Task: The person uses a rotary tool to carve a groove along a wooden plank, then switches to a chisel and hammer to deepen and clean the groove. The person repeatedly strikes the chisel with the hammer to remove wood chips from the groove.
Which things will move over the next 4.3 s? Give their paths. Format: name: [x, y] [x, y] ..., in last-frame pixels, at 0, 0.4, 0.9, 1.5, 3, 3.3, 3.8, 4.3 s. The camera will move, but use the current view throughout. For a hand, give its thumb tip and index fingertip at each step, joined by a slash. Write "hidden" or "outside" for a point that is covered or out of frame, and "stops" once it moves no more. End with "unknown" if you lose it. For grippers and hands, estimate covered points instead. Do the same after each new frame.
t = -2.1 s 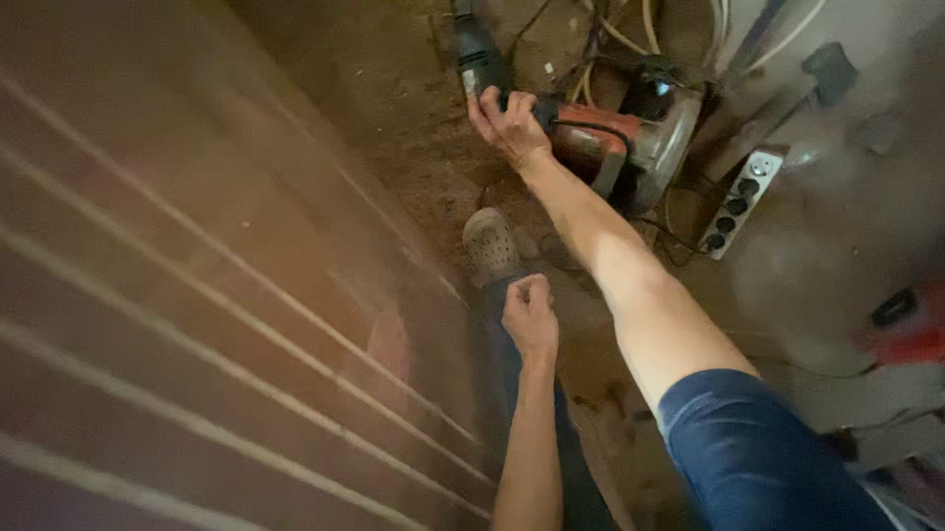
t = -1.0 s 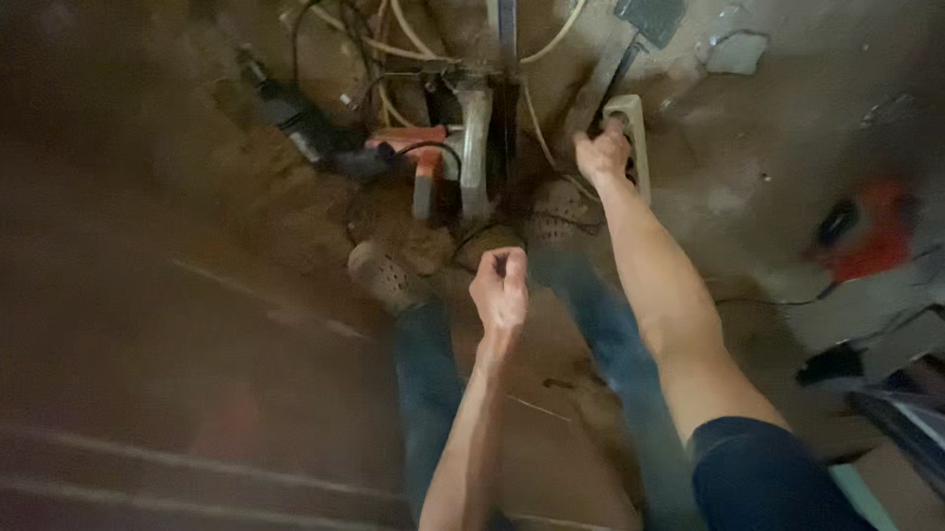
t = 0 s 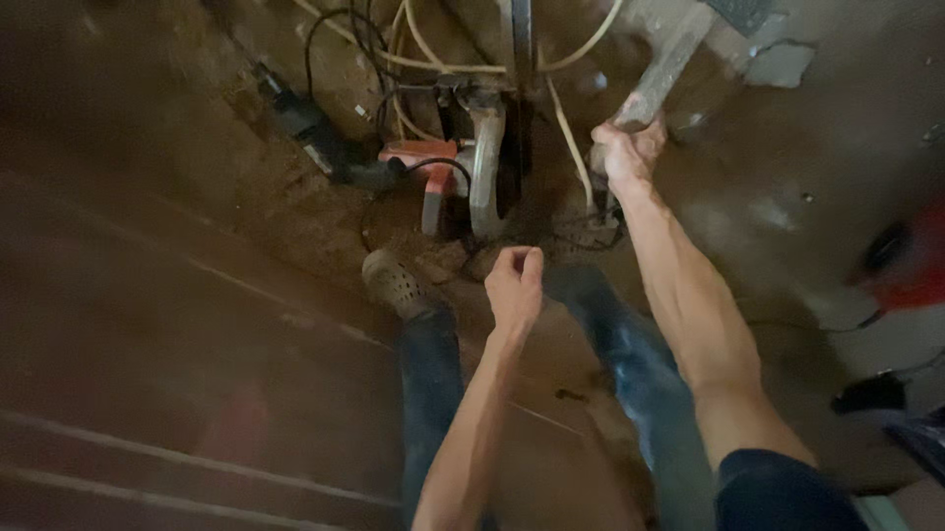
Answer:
hatchet with wooden handle: [672, 62] [768, 67] [784, 291] outside outside [491, 513] [594, 446] [562, 376]
left hand: [538, 239]/[534, 242] [557, 237]/[550, 240] [560, 338]/[565, 332] outside outside outside outside [622, 466]/[624, 450]
right hand: [590, 107]/[635, 66] [657, 99]/[762, 47] [784, 291]/[825, 273] outside outside outside [635, 506]/[607, 490] [600, 405]/[580, 397]

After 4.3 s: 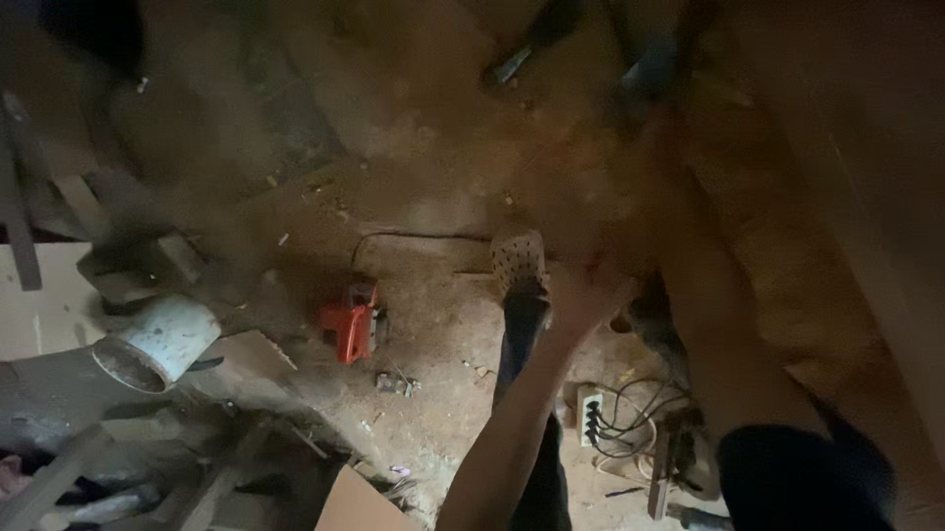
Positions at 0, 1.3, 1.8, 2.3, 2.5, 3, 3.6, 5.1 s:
hatchet with wooden handle: [654, 96] outside outside outside outside outside outside outside
chisel with frayed green handle: [534, 41] outside outside outside outside outside outside outside
left hand: [635, 255]/[616, 223] outside outside outside outside outside outside outside
right hand: [613, 123]/[642, 122] outside outside outside outside outside outside outside

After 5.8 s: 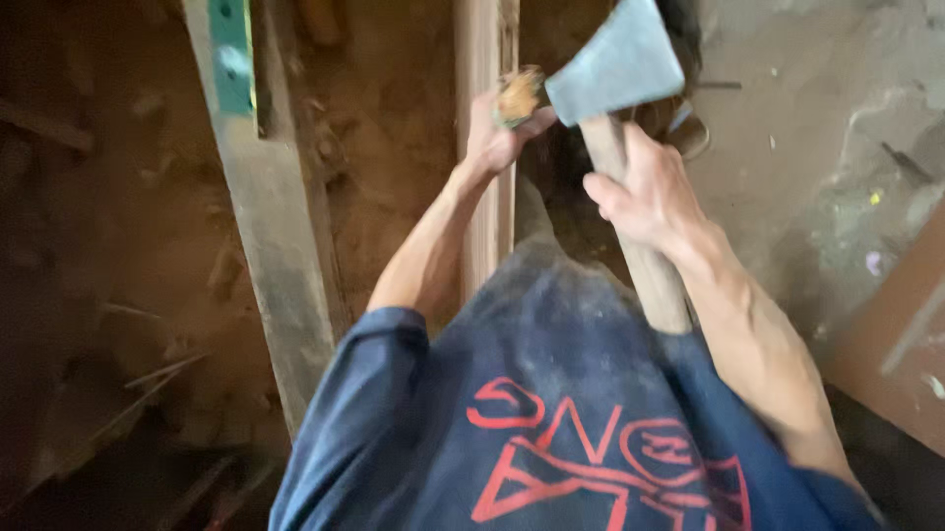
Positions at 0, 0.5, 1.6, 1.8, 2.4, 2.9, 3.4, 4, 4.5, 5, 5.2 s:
hatchet with wooden handle: [613, 145] [657, 139] [584, 151] [617, 146] [664, 126] [610, 130] [594, 145] [657, 103] [689, 70] [650, 79] [623, 90]
chisel with frayed green handle: [515, 100] [536, 69] [533, 120] [496, 101] [540, 88] [542, 103] [532, 112] [531, 53] [540, 54] [538, 59] [537, 67]
left hand: [547, 104]/[532, 98] [574, 83]/[555, 71] [569, 124]/[553, 97] [543, 110]/[527, 101] [574, 103]/[555, 89] [576, 116]/[569, 93] [564, 124]/[555, 93] [573, 67]/[554, 65] [581, 69]/[560, 54] [572, 75]/[562, 53] [578, 72]/[560, 45]
right hand: [594, 175]/[611, 152] [624, 167]/[634, 142] [592, 164]/[609, 136] [597, 168]/[613, 143] [627, 151]/[643, 122] [594, 141]/[618, 120] [583, 166]/[604, 133] [620, 129]/[632, 97] [648, 28]/[662, 10] [611, 30]/outside [606, 110]/[624, 87]

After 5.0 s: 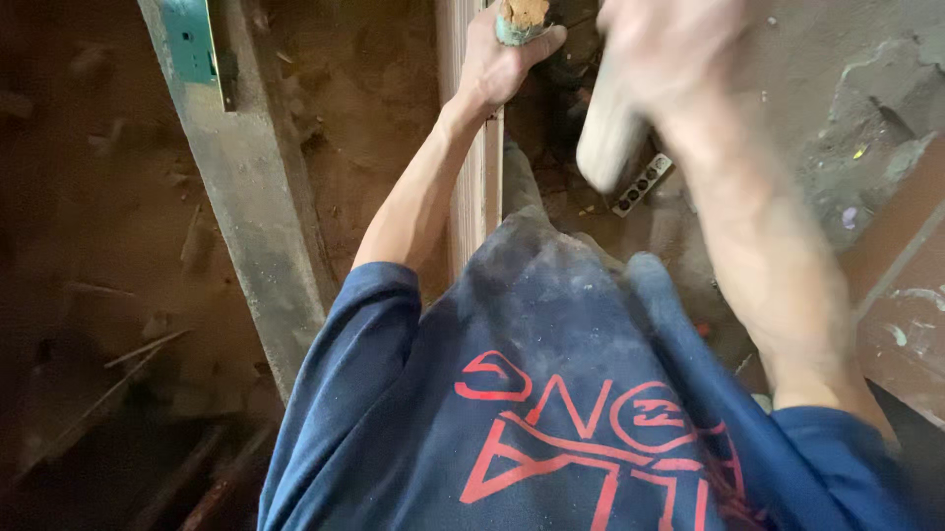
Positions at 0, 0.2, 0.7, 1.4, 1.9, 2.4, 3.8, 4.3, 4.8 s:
hatchet with wooden handle: [635, 59] [608, 63] [594, 84] [567, 65] [624, 72] [646, 106] [593, 143] [676, 92] [715, 56]
chisel with frayed green handle: [518, 21] [518, 30] [512, 49] [502, 27] outside outside [521, 81] outside [530, 14]
left hand: [554, 38]/[543, 13] [561, 35]/[542, 5] [562, 82]/[533, 34] [549, 20]/[541, 6] outside outside [555, 74]/[545, 47] outside [574, 17]/outside
right hand: [595, 5]/outside [589, 86]/[609, 59] [572, 117]/[592, 87] [553, 91]/[570, 61] [593, 103]/[605, 82] [614, 144]/[624, 124] [568, 169]/[588, 135] [629, 136]/[644, 103] [661, 96]/[685, 49]

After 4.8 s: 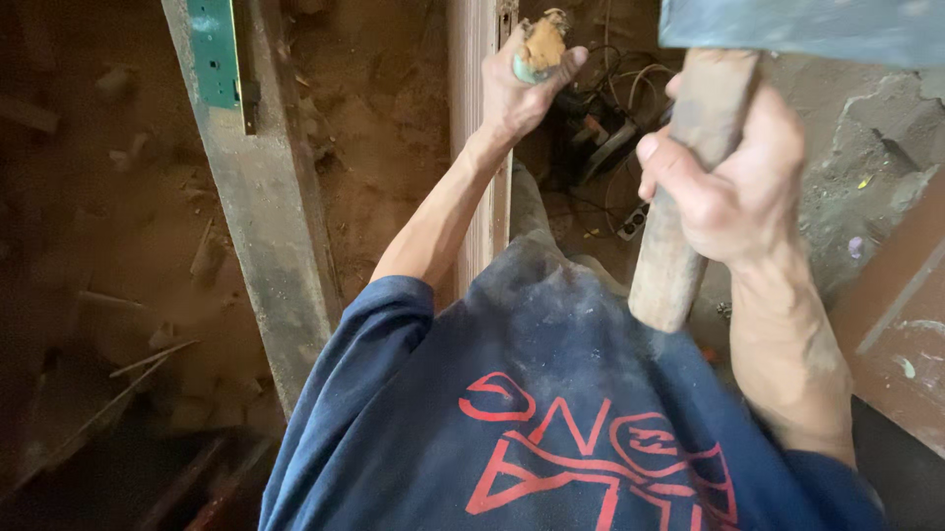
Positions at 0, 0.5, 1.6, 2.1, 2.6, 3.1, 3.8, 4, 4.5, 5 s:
hatchet with wooden handle: [713, 103] [699, 110] [661, 142] [738, 126] [788, 146] [650, 141] [682, 146] [679, 149] [615, 133] [626, 83]
chisel with frayed green handle: [539, 53] [546, 80] [521, 16] [542, 87] [523, 68] [533, 86] [535, 64] [542, 69] [532, 73] [535, 55]
left hand: [580, 56]/[552, 39] [584, 82]/[558, 75] [563, 13]/[547, 13] [577, 88]/[556, 82] [565, 70]/[540, 55] [564, 91]/[545, 88] [571, 75]/[552, 65] [574, 76]/[555, 68] [573, 80]/[555, 70] [572, 66]/[555, 47]
right hand: [662, 138]/[685, 95] [649, 117]/[676, 108] [626, 175]/[637, 155] [678, 159]/[703, 135] [728, 169]/[770, 122] [618, 172]/[628, 147] [637, 173]/[652, 147] [629, 176]/[644, 150] [571, 129]/[603, 102] [571, 102]/[605, 79]

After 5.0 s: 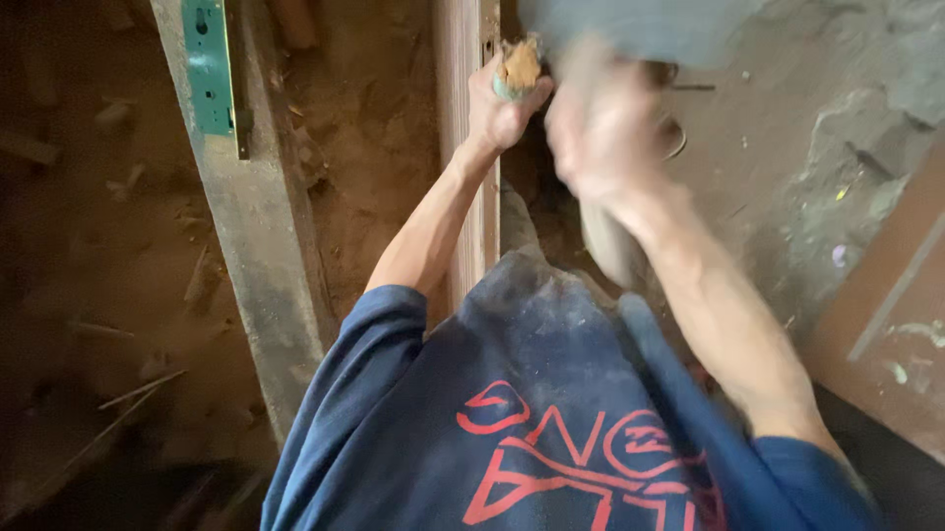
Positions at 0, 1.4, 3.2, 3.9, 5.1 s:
hatchet with wooden handle: [598, 91] [615, 136] [624, 166] [631, 161] [566, 155]
chisel with frayed green handle: [515, 74] [517, 68] hidden [509, 58] [507, 122]
right hand: [548, 111]/[579, 88] [584, 166]/[593, 152] [592, 190]/[599, 185] [593, 194]/[605, 185] [544, 174]/[576, 151]

